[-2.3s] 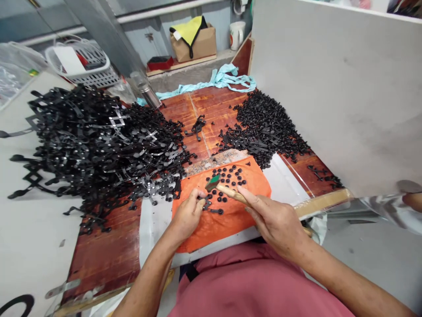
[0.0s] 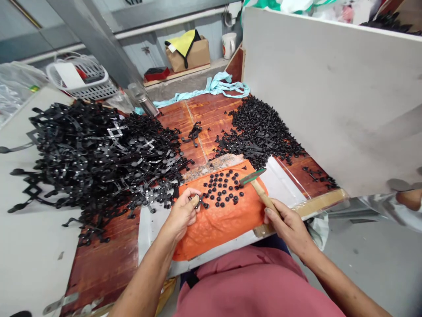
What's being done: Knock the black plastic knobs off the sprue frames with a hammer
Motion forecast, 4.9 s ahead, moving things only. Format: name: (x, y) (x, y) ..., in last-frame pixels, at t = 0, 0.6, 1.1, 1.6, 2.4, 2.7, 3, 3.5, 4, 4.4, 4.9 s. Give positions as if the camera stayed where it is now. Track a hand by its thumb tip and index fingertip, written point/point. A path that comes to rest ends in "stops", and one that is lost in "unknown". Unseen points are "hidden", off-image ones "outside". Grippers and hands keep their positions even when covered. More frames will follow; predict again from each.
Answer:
green-headed hammer with wooden handle: (264, 197) (262, 198) (235, 199) (230, 193) (225, 197) (244, 190) (256, 199) (261, 198) (247, 189) (223, 186) (224, 185)
black plastic sprue frame with knobs: (200, 202) (202, 201) (200, 201) (200, 201) (201, 201) (191, 206) (187, 203) (198, 198) (199, 196) (200, 198) (200, 199)
left hand: (203, 194)/(199, 195) (205, 193)/(201, 194) (205, 194)/(199, 192) (203, 195)/(199, 194) (203, 194)/(200, 191) (188, 191)/(189, 195) (189, 187)/(190, 198) (197, 186)/(198, 197) stops
right hand: (266, 209)/(262, 212) (264, 211)/(260, 211) (249, 210)/(237, 195) (245, 205)/(232, 188) (240, 206)/(226, 193) (254, 202)/(245, 185) (268, 213)/(257, 196) (270, 211)/(261, 196) (258, 202)/(247, 186) (236, 193)/(221, 176) (236, 192)/(221, 176)

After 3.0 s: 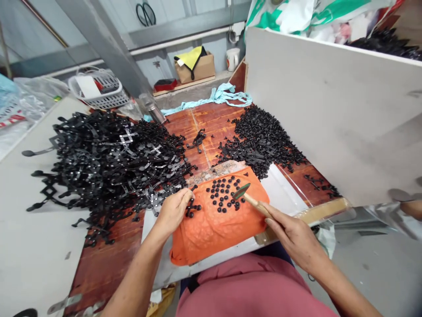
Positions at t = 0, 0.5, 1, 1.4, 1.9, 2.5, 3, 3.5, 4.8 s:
green-headed hammer with wooden handle: (257, 205) (263, 205) (249, 195) (226, 191) (226, 191) (243, 188) (262, 202) (256, 203) (251, 203)
black plastic sprue frame with knobs: (191, 208) (201, 203) (202, 201) (203, 203) (203, 205) (201, 205) (206, 209) stops
left hand: (192, 192)/(193, 203) (200, 191)/(201, 202) (202, 192)/(200, 204) (201, 192)/(200, 205) (202, 192)/(201, 203) (200, 194)/(196, 206) (205, 198)/(201, 211) stops
right hand: (269, 220)/(259, 202) (272, 218)/(263, 202) (259, 208)/(249, 192) (238, 199)/(224, 182) (238, 198)/(223, 182) (253, 201)/(244, 183) (272, 216)/(265, 198) (269, 219)/(260, 201) (263, 217)/(254, 199)

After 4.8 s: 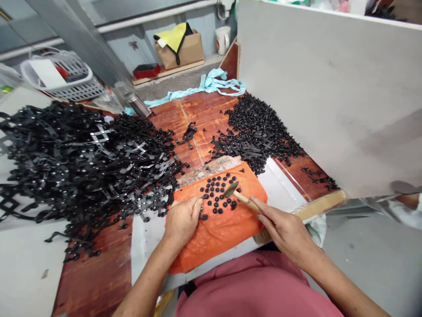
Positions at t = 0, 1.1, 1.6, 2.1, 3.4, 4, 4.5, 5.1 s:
green-headed hammer with wooden handle: (248, 202) (228, 198) (250, 193) (267, 199) hidden (274, 202) (291, 159) (239, 197)
black plastic sprue frame with knobs: (201, 211) (202, 213) (187, 208) hidden hidden hidden hidden hidden
black plastic sprue frame with knobs: hidden hidden hidden hidden (240, 142) (233, 141) (244, 191) (224, 210)
left hand: (199, 200)/(197, 214) (201, 200)/(199, 212) (182, 194)/(183, 201) (197, 144)/(198, 144) (245, 141)/(244, 137) (237, 126)/(236, 128) (243, 187)/(235, 186) (220, 202)/(226, 201)
right hand: (261, 216)/(252, 198) (244, 210)/(228, 192) (261, 208)/(250, 187) (276, 213)/(265, 196) unknown

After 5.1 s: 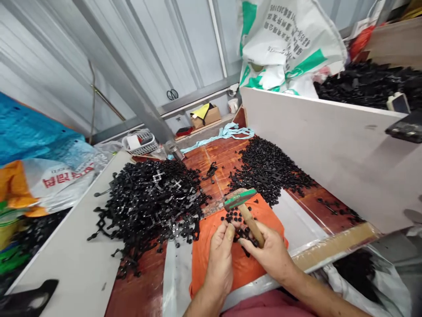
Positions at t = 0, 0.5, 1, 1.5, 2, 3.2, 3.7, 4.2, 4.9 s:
green-headed hammer with wooden handle: (251, 223) (282, 225) (281, 227) (279, 225) (246, 219) (236, 215) (275, 224) (276, 225) (245, 218)
black plastic sprue frame with knobs: (239, 233) (212, 230) (216, 226) (217, 227) (218, 226) (217, 229) (217, 221) (220, 223) (221, 221)
left hand: (234, 224)/(240, 226) (211, 222)/(213, 235) (215, 218)/(216, 230) (217, 219)/(218, 229) (217, 219)/(218, 228) (213, 218)/(215, 220) (220, 214)/(219, 211) (224, 215)/(223, 216) (223, 216)/(222, 216)
right hand: (241, 239)/(246, 238) (280, 238)/(278, 234) (278, 238)/(277, 236) (278, 238)/(277, 237) (255, 228)/(244, 215) (247, 223)/(235, 205) (284, 237)/(276, 220) (284, 236)/(276, 221) (257, 229)/(244, 212)

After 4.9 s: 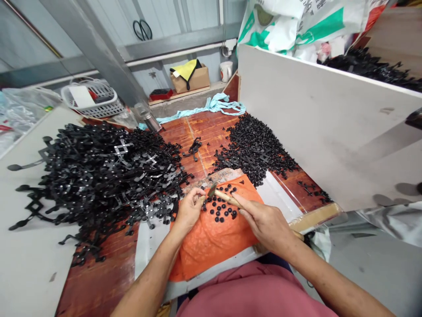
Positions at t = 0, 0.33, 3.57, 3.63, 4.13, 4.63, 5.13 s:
green-headed hammer with wooden handle: (231, 200) (228, 197) (226, 216) hidden (240, 191) (251, 177) (262, 206)

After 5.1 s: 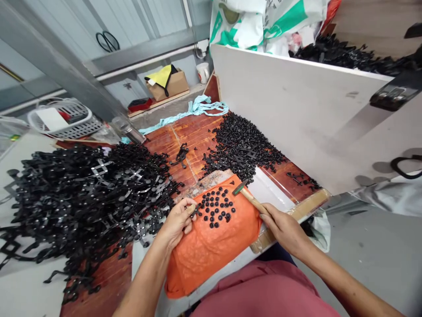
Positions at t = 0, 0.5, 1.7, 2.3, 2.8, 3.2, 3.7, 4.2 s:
green-headed hammer with wooden handle: (255, 203) (255, 204) (256, 204) (255, 204) (255, 203) (255, 204) (232, 219) (231, 216)
black plastic sprue frame with knobs: (196, 211) (196, 211) (200, 224) stops
left hand: (199, 203)/(195, 206) (199, 202)/(195, 205) (202, 215)/(197, 218) stops
right hand: (262, 214)/(257, 213) (261, 213)/(256, 212) (261, 215)/(256, 210) (261, 215)/(256, 210) (261, 215)/(257, 211) (261, 215)/(257, 210) (248, 229)/(233, 216) (245, 226)/(231, 214)

